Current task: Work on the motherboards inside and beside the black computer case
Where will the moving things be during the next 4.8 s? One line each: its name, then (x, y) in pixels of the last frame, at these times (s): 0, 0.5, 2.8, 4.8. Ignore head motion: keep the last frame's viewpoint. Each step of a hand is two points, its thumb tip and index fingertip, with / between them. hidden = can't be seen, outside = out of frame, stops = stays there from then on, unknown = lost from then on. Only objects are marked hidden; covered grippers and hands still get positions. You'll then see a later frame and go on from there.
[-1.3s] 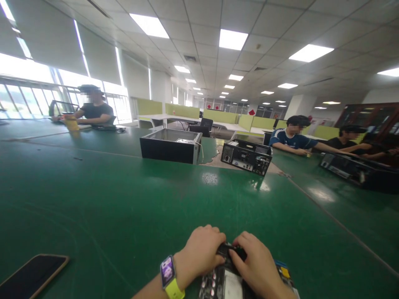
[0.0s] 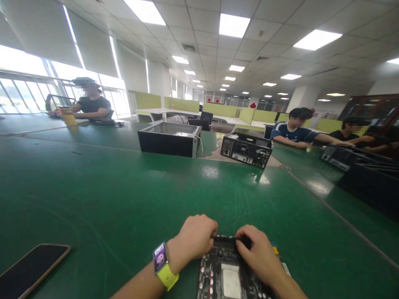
loose motherboard: (242, 277) (242, 277) (196, 223) (96, 190)
left hand: (209, 239)/(212, 240) (208, 238)/(212, 240) (210, 255)/(213, 234) unknown

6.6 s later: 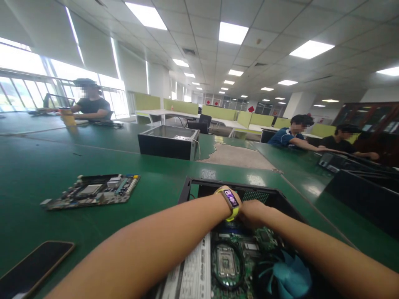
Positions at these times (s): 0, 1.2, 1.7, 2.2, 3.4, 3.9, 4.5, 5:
loose motherboard: (97, 191) (97, 191) (97, 191) (97, 191) (97, 191) (97, 191) (98, 192) (165, 215)
black computer case with teal fan: (240, 249) (240, 249) (240, 249) (240, 249) hidden (252, 160) stops
right hand: (249, 223)/(245, 220) (248, 224)/(245, 219) (246, 226)/(245, 217) (239, 226)/(242, 215) unknown

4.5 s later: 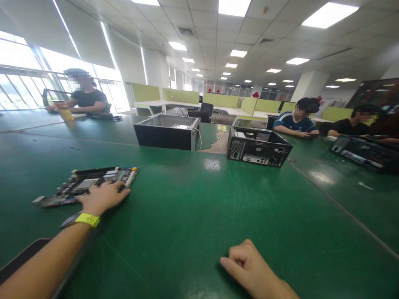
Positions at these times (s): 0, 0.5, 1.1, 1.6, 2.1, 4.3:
loose motherboard: (92, 187) (162, 210) (242, 268) (239, 269) (239, 270) (84, 189)
green RAM stick: hidden (151, 189) (223, 220) (228, 223) (227, 224) (107, 162)
left hand: (128, 188)/(122, 184) (201, 227)/(200, 221) (253, 263)/(253, 253) (213, 222)/(216, 223) (210, 224)/(213, 225) (102, 167)/(97, 163)
right hand: (221, 263)/(240, 278) (224, 253)/(241, 273) (244, 225)/(244, 221) (246, 232)/(243, 231) (246, 232)/(242, 232) (243, 148)/(250, 140)

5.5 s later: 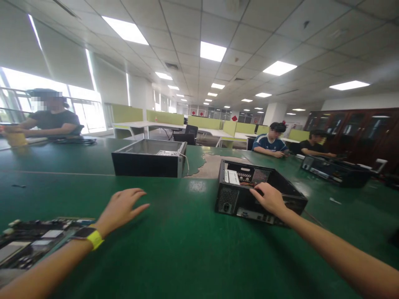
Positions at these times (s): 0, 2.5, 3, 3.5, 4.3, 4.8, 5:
black computer case with teal fan: (259, 194) (246, 271) (246, 271) (246, 271) (267, 284) (250, 234) (242, 179)
left hand: (146, 204)/(145, 195) (228, 250)/(231, 242) stops
right hand: (252, 190)/(255, 191) (248, 245)/(242, 232) (251, 245)/(244, 232) (256, 248)/(247, 232) outside (270, 267)/(269, 244) (253, 188)/(259, 178)

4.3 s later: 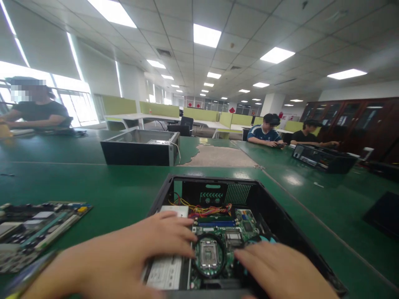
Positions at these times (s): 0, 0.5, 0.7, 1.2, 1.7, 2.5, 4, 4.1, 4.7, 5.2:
loose motherboard: (31, 233) (31, 233) (31, 233) hidden hidden (192, 259) (187, 265) stops
black computer case with teal fan: (229, 241) (224, 206) (228, 164) (230, 157) stops
green RAM stick: hidden hidden hidden hidden hidden (107, 199) (188, 224) stops
right hand: (245, 285)/(239, 259) (242, 234)/(244, 216) (239, 172)/(245, 163) (237, 215)/(237, 207) (225, 225)/(223, 219) (213, 235)/(211, 230) (197, 249)/(201, 219) unknown

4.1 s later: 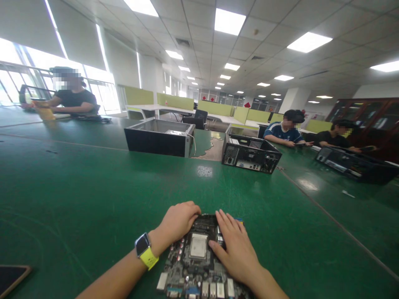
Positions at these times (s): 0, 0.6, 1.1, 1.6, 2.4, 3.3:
left hand: (196, 216)/(199, 218) (195, 216)/(198, 219) (196, 217)/(201, 217) (195, 216)/(199, 218) (196, 217)/(198, 216) (233, 298)/(235, 292)

